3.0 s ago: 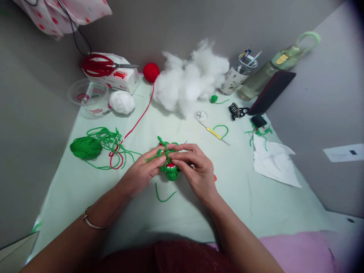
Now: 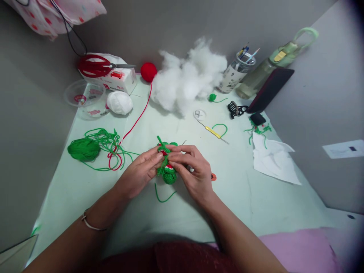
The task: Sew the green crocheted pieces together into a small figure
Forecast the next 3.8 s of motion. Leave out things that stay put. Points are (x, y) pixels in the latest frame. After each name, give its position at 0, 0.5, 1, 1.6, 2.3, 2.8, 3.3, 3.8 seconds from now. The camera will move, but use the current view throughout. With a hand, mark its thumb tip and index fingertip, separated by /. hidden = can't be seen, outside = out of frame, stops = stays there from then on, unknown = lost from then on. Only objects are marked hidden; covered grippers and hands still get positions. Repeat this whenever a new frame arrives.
left hand: (165, 153)/(174, 145) (164, 152)/(173, 145) (166, 154)/(173, 147) (165, 153)/(174, 148) (167, 157)/(172, 146) (172, 162)/(172, 140) (171, 160)/(169, 139) (169, 160)/(171, 142)
right hand: (173, 162)/(167, 163) (173, 162)/(168, 163) (174, 164)/(167, 163) (192, 155)/(187, 153) (181, 161)/(176, 160) (168, 162)/(169, 165) (195, 144)/(195, 146) (178, 163)/(178, 164)

